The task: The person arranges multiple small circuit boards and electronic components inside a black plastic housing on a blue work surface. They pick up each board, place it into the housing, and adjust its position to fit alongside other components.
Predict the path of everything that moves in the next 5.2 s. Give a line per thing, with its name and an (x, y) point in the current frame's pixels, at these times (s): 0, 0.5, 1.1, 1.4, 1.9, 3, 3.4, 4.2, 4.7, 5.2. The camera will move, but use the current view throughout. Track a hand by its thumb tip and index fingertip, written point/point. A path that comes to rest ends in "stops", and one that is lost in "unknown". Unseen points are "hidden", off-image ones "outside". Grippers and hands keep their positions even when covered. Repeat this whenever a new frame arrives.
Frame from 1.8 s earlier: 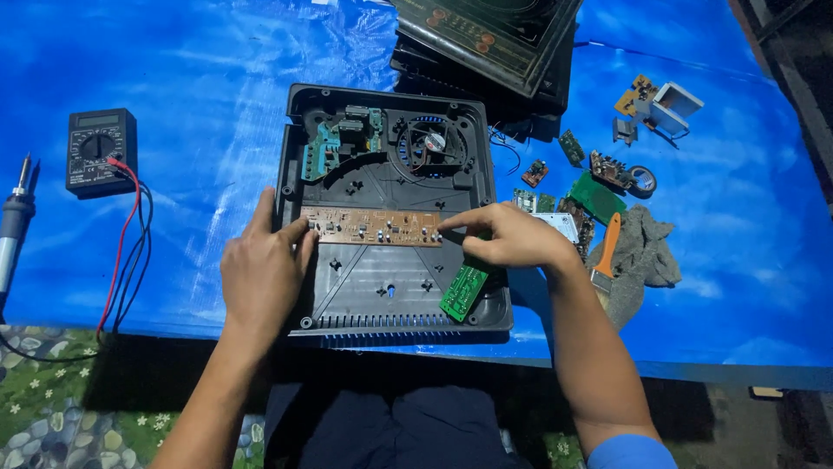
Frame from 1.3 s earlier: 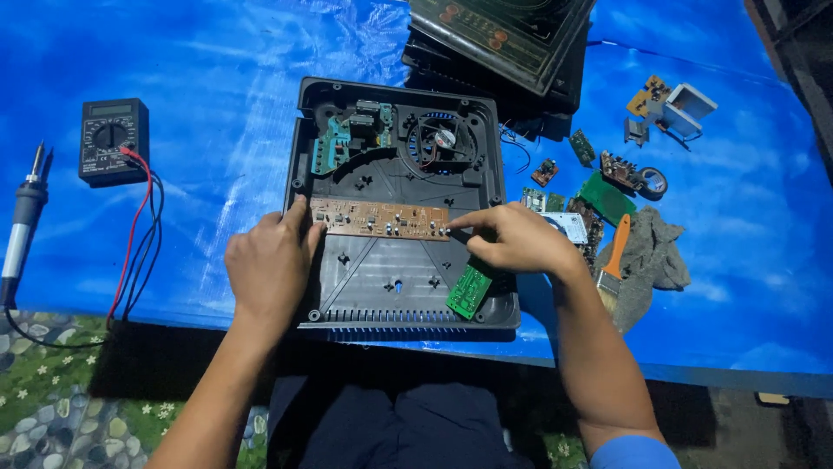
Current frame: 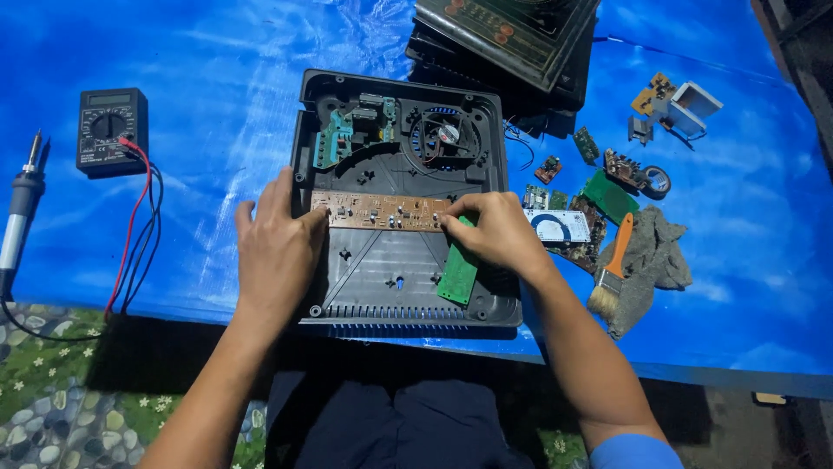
small yellow circuit board with green back: (459, 271) (461, 268) (437, 209) (433, 171) (425, 172) (406, 181) (407, 181) (413, 209) (387, 250) (390, 249)
right hand: (450, 219)/(448, 219) (452, 221)/(448, 219) (464, 186)/(459, 166) (464, 157)/(467, 137) (451, 180)/(447, 159) (438, 194)/(434, 162) (441, 190)/(436, 170) (452, 211)/(449, 202) (427, 257)/(425, 251) (430, 254)/(429, 252)

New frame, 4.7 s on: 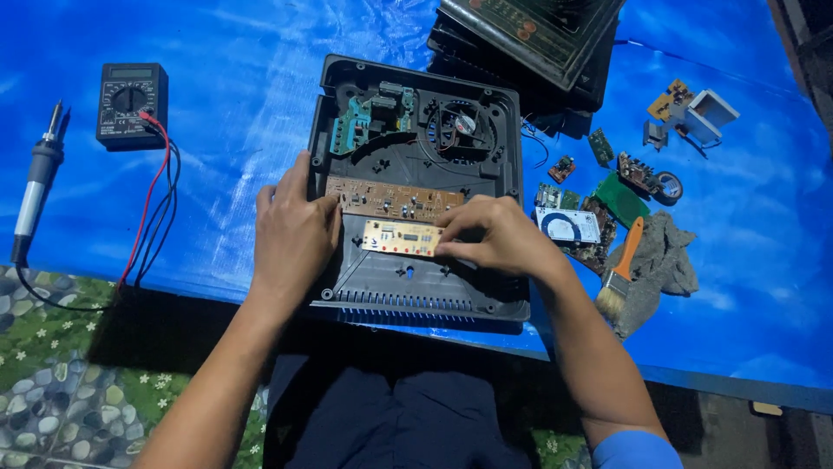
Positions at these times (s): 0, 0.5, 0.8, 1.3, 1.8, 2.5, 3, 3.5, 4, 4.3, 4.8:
small yellow circuit board with green back: (402, 238) (404, 238) (405, 239) (400, 241) (404, 244) (408, 245) (408, 245) (474, 192) (581, 136) (606, 163) (591, 300)
left hand: (333, 206)/(337, 199) (332, 208)/(338, 201) (332, 206)/(337, 201) (332, 208)/(337, 202) (332, 212)/(337, 205) (332, 212)/(337, 207) (333, 212)/(340, 206) (334, 212)/(338, 206) (331, 207)/(333, 201) (316, 201)/(308, 171) (282, 233)/(276, 209)
right hand: (441, 248)/(439, 241) (443, 245)/(443, 243) (445, 246)/(445, 244) (441, 252)/(441, 249) (445, 252)/(444, 250) (453, 249)/(450, 242) (449, 252)/(446, 246) (517, 204)/(515, 197) (607, 159)/(612, 155) (636, 187)/(639, 186) (622, 329)/(624, 326)

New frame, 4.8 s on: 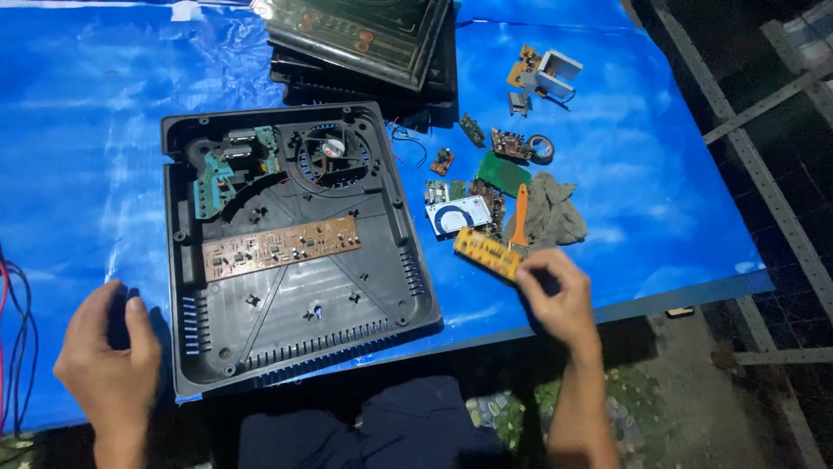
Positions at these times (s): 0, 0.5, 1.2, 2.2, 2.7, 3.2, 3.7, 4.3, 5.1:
small yellow circuit board with green back: (489, 254) (481, 280) (469, 284) stops
dark brown circuit board with dense components: (489, 211) (489, 211) (489, 211) (483, 236) (483, 238) (488, 240) (342, 264) (263, 308) (263, 313)
left hand: (130, 308)/(110, 286) (159, 322)/(156, 309) (161, 341)/(158, 327) (154, 338)/(148, 323) (151, 327)/(151, 319) (145, 324)/(144, 316) (137, 317)/(136, 307) stops
right hand: (521, 274)/(521, 271) (510, 294)/(510, 284) (499, 267)/(514, 235) (515, 242)/(514, 233) (490, 248)/(505, 231) (519, 241)/(520, 237) (398, 244)/(394, 241) (305, 281)/(299, 275) (303, 289)/(295, 282)

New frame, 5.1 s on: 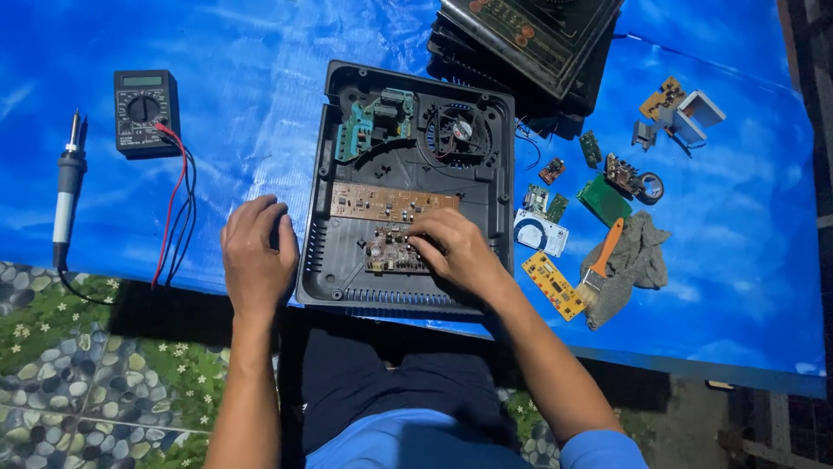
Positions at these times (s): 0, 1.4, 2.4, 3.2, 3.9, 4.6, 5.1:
dark brown circuit board with dense components: (400, 250) (398, 253) (396, 264) (397, 260) (399, 258) (417, 248) (485, 224)
right hand: (414, 240)/(409, 231) (428, 268)/(430, 254) (422, 285)/(425, 277) (423, 276)/(426, 268) (435, 281)/(430, 267) (452, 264)/(448, 256) (513, 252)/(511, 245)

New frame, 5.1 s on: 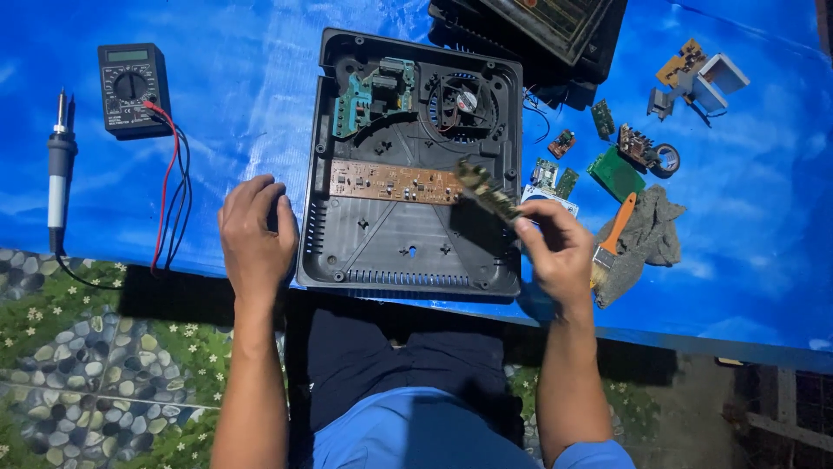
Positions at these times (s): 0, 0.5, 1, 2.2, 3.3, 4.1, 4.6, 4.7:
dark brown circuit board with dense components: (489, 194) (546, 196) (525, 211) (390, 239) (388, 254) stops
right hand: (519, 223)/(517, 215) (570, 229)/(572, 222) (546, 240)/(549, 233) (416, 263)/(417, 254) (417, 272)/(411, 266) (420, 271)/(415, 262) (441, 269)/(438, 255) (431, 270)/(428, 255)

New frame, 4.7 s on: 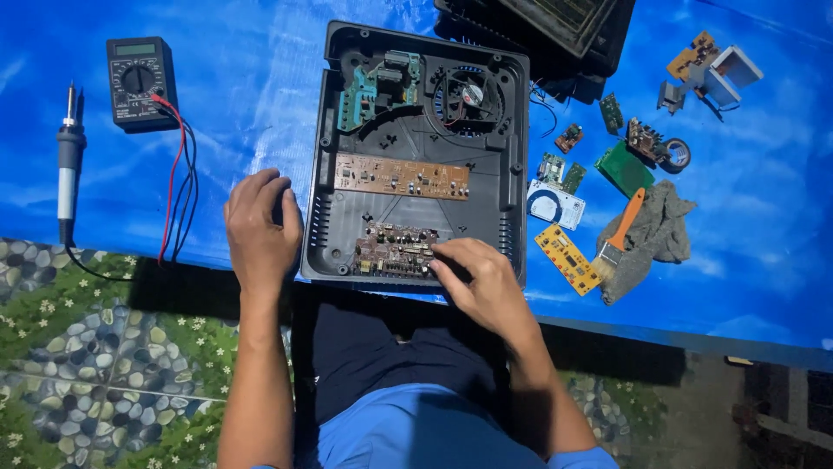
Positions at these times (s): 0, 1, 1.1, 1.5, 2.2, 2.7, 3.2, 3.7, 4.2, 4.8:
dark brown circuit board with dense components: (396, 251) (396, 248) (397, 249) (397, 250) (439, 234) (472, 223) (576, 233) (552, 240) stops
paintbrush with orange handle: (618, 234) (618, 234) (618, 234) (618, 234) (618, 234) (618, 234) (618, 234) (636, 236) (642, 235) (662, 232)
right hand: (436, 266)/(432, 251) (435, 251)/(439, 225) (434, 244)/(441, 213) (440, 238)/(434, 231) (488, 234)/(485, 230) (521, 223)/(519, 215) (620, 253)/(624, 247) (598, 266)/(608, 253) (619, 253)/(646, 236) (559, 246)/(581, 221)

